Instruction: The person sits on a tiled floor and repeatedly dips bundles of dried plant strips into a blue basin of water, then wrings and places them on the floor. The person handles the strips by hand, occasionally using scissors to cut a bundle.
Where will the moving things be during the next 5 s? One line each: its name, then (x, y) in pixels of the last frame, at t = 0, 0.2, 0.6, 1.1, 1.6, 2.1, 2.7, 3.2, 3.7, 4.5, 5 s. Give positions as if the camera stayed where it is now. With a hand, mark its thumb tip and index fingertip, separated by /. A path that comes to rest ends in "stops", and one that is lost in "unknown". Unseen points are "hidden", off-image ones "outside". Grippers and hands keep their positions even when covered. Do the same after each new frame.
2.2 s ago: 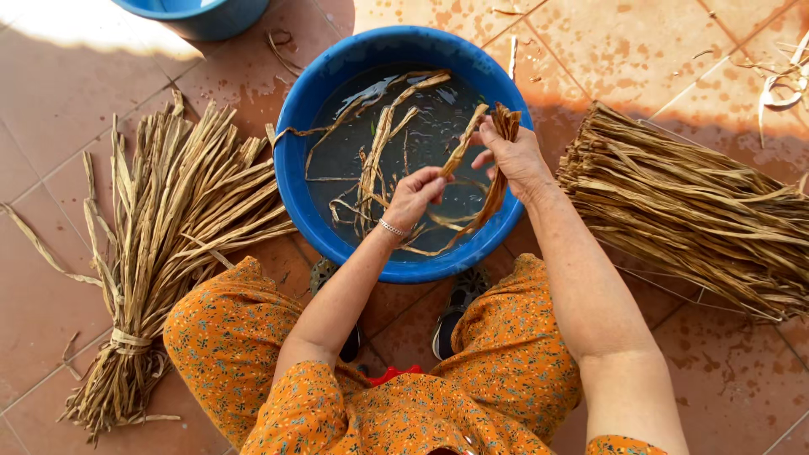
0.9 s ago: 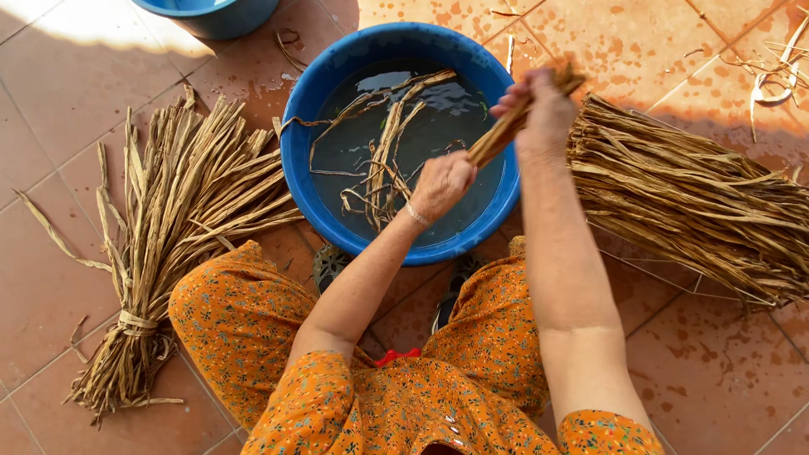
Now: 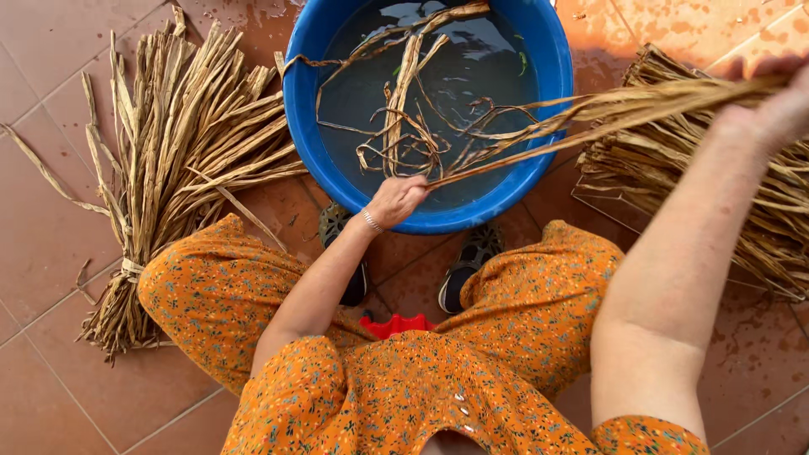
bunch of wet brown plant strips: (619, 111) (622, 105) (599, 115) (581, 112) (557, 130) (507, 127) (511, 127) (506, 126) (540, 101) (583, 114) (624, 127)
left hand: (426, 184)/(426, 189) (416, 186)/(420, 190) (421, 170)/(443, 145) (392, 146)/(395, 143) (426, 97)/(430, 91) (454, 150)/(464, 146) (481, 91)/(487, 71) (498, 87)/(504, 104) (514, 115)/(513, 136) (491, 179)/(493, 187) (461, 205)/(462, 211)
right hand: (807, 60)/(789, 59) (807, 53)/(781, 55) (691, 20)/(675, 38) (614, 21)/(597, 46) (551, 61)/(545, 74) (545, 23)/(531, 30) (487, 68)/(489, 56) (520, 41)/(506, 47) (581, 12)/(563, 24) (702, 32)/(687, 29) (770, 74)/(763, 65)

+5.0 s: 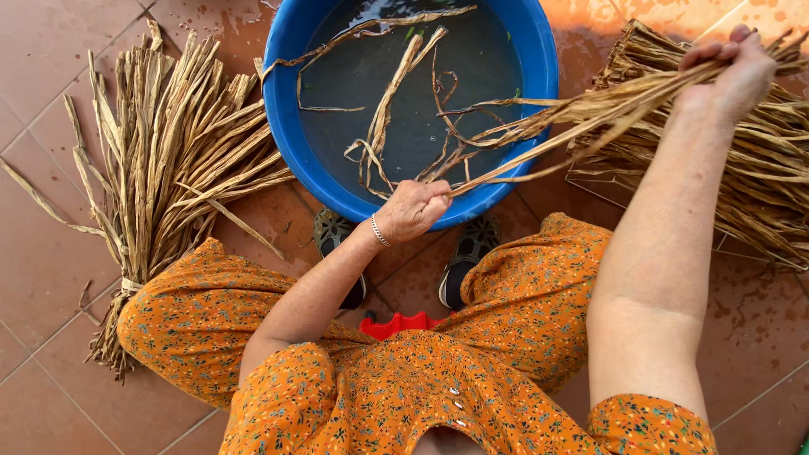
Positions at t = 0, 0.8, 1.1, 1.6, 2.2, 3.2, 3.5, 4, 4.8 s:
bunch of wet brown plant strips: (604, 106) (618, 99) (581, 103) (520, 131) (495, 127) (548, 93) (579, 93) (605, 108) (512, 131)
left hand: (443, 199)/(446, 205) (379, 183)/(381, 183) (390, 147)/(391, 136) (401, 120)/(403, 101) (462, 92)/(470, 90) (488, 147)/(488, 159) (449, 181)/(452, 186) (394, 186)/(396, 190) (397, 119)/(395, 105)
right hand: (752, 40)/(744, 30) (773, 37)/(741, 47) (653, 12)/(650, 23) (513, 48)/(508, 56) (479, 63)/(475, 52) outside (711, 10)/(697, 10) (785, 52)/(770, 52) (484, 68)/(489, 62)

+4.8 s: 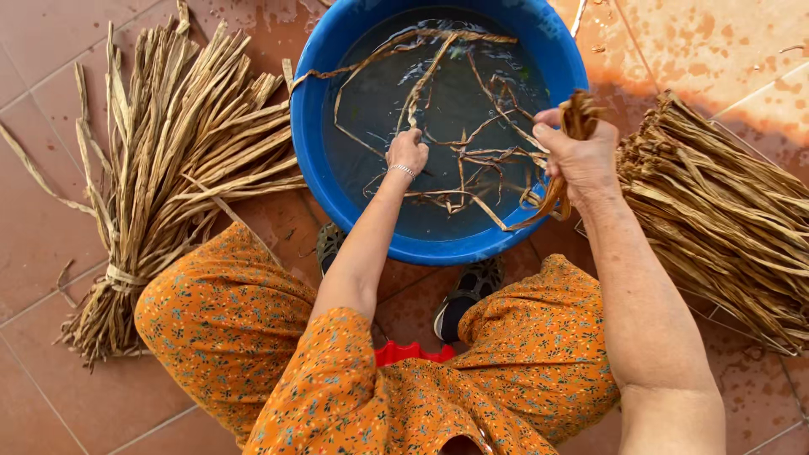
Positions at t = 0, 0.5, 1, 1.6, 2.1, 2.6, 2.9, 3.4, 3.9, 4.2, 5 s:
bunch of wet brown plant strips: (556, 190) (538, 185) (532, 191) (583, 167) (619, 165) (652, 159) (625, 161) (586, 176) (543, 179) (538, 188) (570, 162)
left hand: (423, 143)/(422, 128) (487, 181)/(500, 174) (511, 146)/(520, 133) (517, 198)/(515, 212) (470, 224)/(470, 228) (424, 209)/(424, 212) (413, 203)/(418, 197) (442, 111)/(431, 88) (479, 143)/(489, 124) (496, 176)/(497, 155) (528, 165)/(527, 181)
right hand: (539, 124)/(544, 119) (534, 109)/(530, 108) (521, 142)/(513, 136) (677, 83)/(653, 94) (794, 105)/(769, 102) outside (787, 103)/(758, 103) (612, 99)/(619, 95) (539, 111)/(537, 102) (526, 122)/(530, 111) (644, 79)/(624, 87)

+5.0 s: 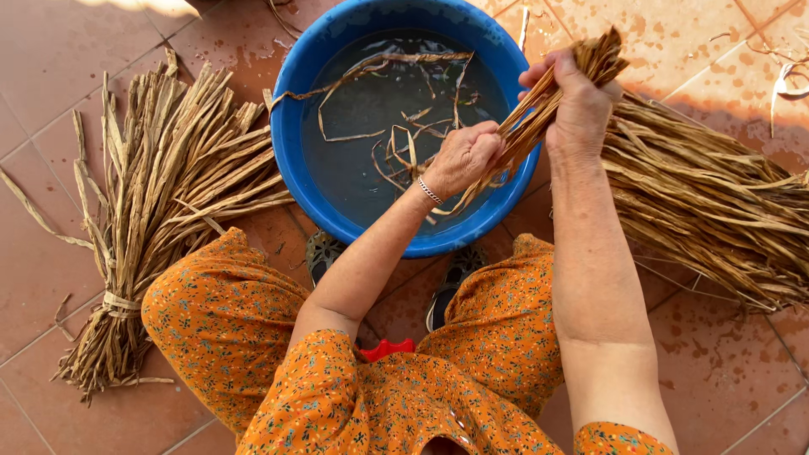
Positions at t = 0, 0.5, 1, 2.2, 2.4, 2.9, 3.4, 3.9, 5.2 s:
bunch of wet brown plant strips: (525, 129) (592, 136) (593, 88) (456, 120) (450, 123) (473, 108) (470, 143) (519, 128) (564, 99)
left hand: (489, 137)/(490, 153) (426, 195)/(427, 199) (373, 159)/(373, 150) (397, 49)/(381, 26) (415, 50)/(409, 50) (443, 102)/(449, 89) (458, 121)/(462, 118) (476, 152)/(489, 158) (366, 179)/(369, 165)
right hand: (575, 46)/(560, 55) (779, 85)/(755, 86) (736, 64)/(726, 66) (415, 143)/(420, 139) (414, 144)/(418, 145) (455, 102)/(458, 94) (472, 102)/(471, 96) (599, 43)/(577, 56) (684, 37)/(669, 37)

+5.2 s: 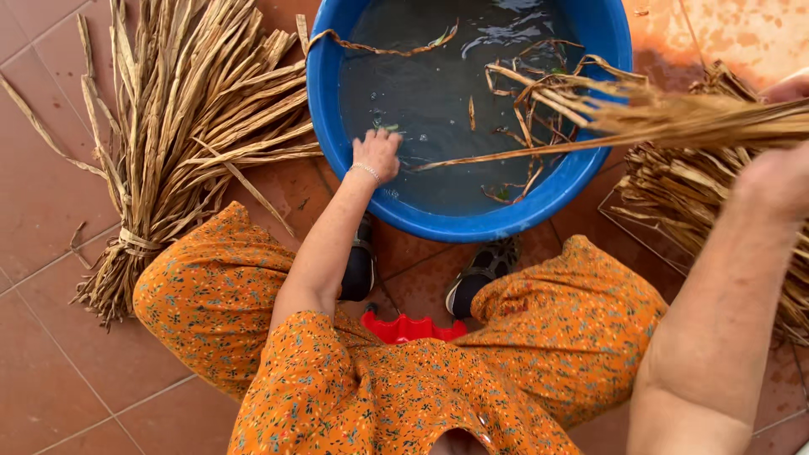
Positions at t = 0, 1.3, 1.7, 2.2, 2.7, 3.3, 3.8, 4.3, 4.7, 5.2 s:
bunch of wet brown plant strips: (651, 121) (595, 174) (582, 174) (577, 175) (565, 168) (588, 142) (645, 131) (682, 144) (688, 151) (635, 140)
left hand: (394, 158)/(398, 141) (356, 100)/(336, 115) (427, 158)/(425, 167) (455, 88)/(450, 80) (487, 75)/(488, 69) (587, 106)/(602, 86) (527, 181)/(523, 187) (457, 192)/(453, 193) (406, 168)/(403, 168) (569, 189)/(576, 78)
right hand: outside (605, 104)/(607, 108) (584, 115)/(585, 113) (563, 127)/(574, 123) (562, 114)/(559, 107) (622, 77)/(607, 77) outside/(793, 58) outside outside (782, 66)/(746, 75)

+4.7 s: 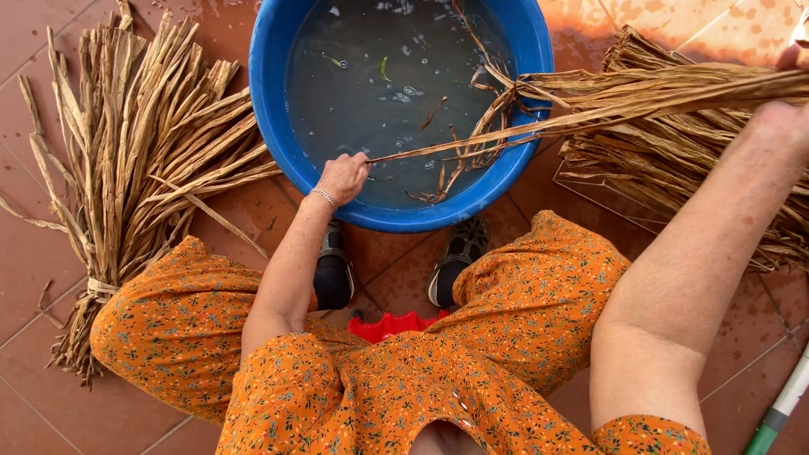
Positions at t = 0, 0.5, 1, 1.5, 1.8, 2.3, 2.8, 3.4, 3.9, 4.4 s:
bunch of wet brown plant strips: (619, 96) (524, 76) (456, 24) (480, 168) (472, 100) (486, 101) (442, 15) outside outside (672, 170)
left hand: (369, 165)/(367, 166) (511, 149)/(490, 44) (360, 38)/(353, 24) (362, 165)/(364, 150) (328, 105)/(329, 90) (355, 134)/(379, 58) (461, 62)/(467, 38) outside outside (615, 90)/(616, 102)

